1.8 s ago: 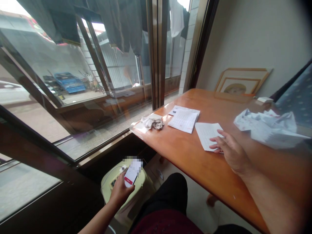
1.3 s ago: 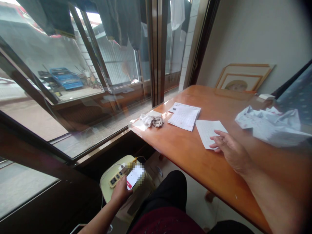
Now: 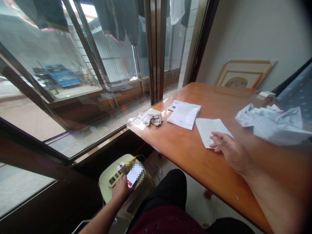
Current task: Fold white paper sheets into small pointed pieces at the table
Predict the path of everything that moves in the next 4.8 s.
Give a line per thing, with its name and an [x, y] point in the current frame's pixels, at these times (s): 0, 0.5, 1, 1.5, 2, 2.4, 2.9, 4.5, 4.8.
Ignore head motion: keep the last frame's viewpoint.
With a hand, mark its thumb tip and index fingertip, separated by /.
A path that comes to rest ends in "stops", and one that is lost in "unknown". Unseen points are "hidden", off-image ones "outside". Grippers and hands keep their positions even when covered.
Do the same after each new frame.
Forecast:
left hand: [131, 188]/[126, 177] [130, 189]/[126, 177] [130, 189]/[124, 179] [129, 188]/[123, 179] [148, 177]/[146, 173] [165, 178]/[167, 178] [219, 198]/[220, 193] [200, 141]/[202, 136] [202, 139]/[204, 138]
right hand: [216, 138]/[212, 135] [216, 138]/[212, 135] [215, 138]/[212, 136] [216, 138]/[212, 135] [237, 129]/[233, 130] [236, 131]/[236, 129] [225, 140]/[226, 134] [236, 131]/[233, 126] [236, 132]/[232, 128]

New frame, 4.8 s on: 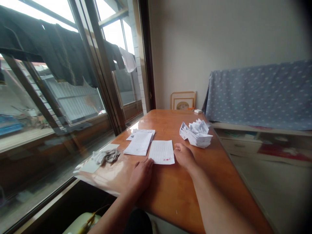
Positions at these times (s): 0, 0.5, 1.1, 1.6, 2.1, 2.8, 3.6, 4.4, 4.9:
white paper sheet: [162, 152] [160, 153] [166, 163] [166, 163] [169, 165] [169, 164] [168, 164] [164, 164] [165, 162]
left hand: [151, 165]/[155, 163] [152, 163]/[153, 163] [152, 163]/[149, 155] [153, 166]/[149, 155] [153, 168]/[150, 156] [153, 168]/[152, 157] [154, 168]/[152, 157] [153, 165]/[152, 157] [161, 175]/[164, 170]
right hand: [174, 150]/[172, 146] [169, 163]/[169, 166] [171, 160]/[171, 163] [172, 160]/[173, 163] [174, 159]/[177, 161] [168, 147]/[169, 140] [170, 158]/[172, 152] [171, 174]/[167, 172] [170, 174]/[166, 165]

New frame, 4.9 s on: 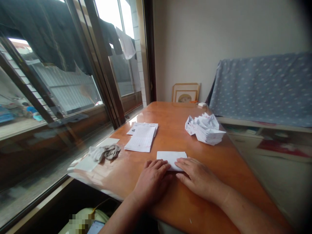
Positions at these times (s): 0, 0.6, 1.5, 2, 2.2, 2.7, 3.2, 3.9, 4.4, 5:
white paper sheet: [172, 160] [171, 160] [176, 163] stops
left hand: [170, 176]/[173, 170] [170, 175]/[173, 169] [174, 171]/[177, 170] stops
right hand: [180, 175]/[175, 165] [181, 173]/[174, 164] [188, 175]/[180, 175] [186, 176]/[180, 167] [186, 176]/[181, 166] [186, 179]/[179, 164] [186, 179]/[179, 164] [186, 174]/[181, 164] [186, 193]/[182, 164] [189, 204]/[183, 164]

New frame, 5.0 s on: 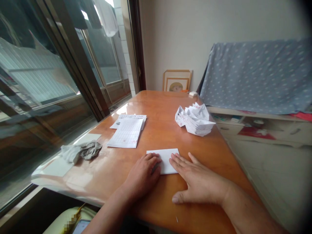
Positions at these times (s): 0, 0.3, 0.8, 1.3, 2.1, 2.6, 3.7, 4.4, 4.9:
left hand: [160, 168]/[164, 164] [159, 171]/[163, 163] [160, 171]/[162, 165] [161, 170]/[161, 166] [160, 171]/[162, 165] [152, 167]/[163, 163] [147, 167]/[162, 162] [152, 168]/[162, 164] [153, 165]/[160, 161]
right hand: [175, 205]/[171, 160] [176, 210]/[170, 159] [173, 208]/[170, 160] outside/[162, 171] [178, 224]/[185, 173] [171, 218]/[180, 174] [137, 233]/[148, 183] outside/[142, 179] [136, 229]/[150, 185]

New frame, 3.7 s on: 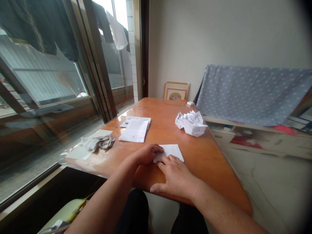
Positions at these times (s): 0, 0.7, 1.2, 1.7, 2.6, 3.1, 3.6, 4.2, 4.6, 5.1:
left hand: [154, 156]/[166, 153] [158, 157]/[165, 154] [158, 155]/[164, 153] [163, 155]/[164, 154] [171, 157]/[165, 153] [171, 161]/[167, 159] [159, 160]/[160, 160] [166, 162]/[160, 159] [167, 163]/[165, 154] unknown
right hand: [151, 191]/[156, 165] [145, 194]/[151, 162] [151, 187]/[158, 166] [172, 180]/[178, 167] [176, 158]/[178, 161] [177, 159]/[178, 160] [178, 159]/[178, 160] [177, 164]/[175, 157] [176, 157]/[174, 152] [174, 157]/[172, 143]

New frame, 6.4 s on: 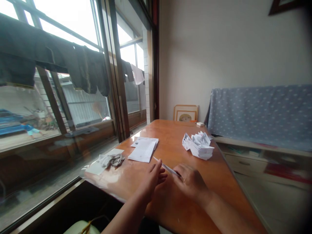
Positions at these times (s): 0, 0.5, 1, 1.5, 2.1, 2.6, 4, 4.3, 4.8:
white paper sheet: [167, 168] [170, 188] [172, 181] [175, 176] [175, 175] [175, 168] [178, 166] stops
left hand: [162, 161]/[164, 167] [168, 175]/[171, 174] [173, 154]/[174, 153] [171, 156]/[173, 155] [173, 163]/[172, 166] [171, 159]/[171, 160] [168, 167]/[172, 171] [168, 167]/[171, 170] [170, 163]/[168, 165]
right hand: [176, 174]/[175, 178] [179, 165]/[179, 158] [178, 167]/[179, 171] [182, 164]/[183, 167] [183, 162]/[183, 166] [186, 161]/[187, 157] [181, 179]/[179, 174] [183, 174]/[182, 175] [184, 166]/[185, 166]

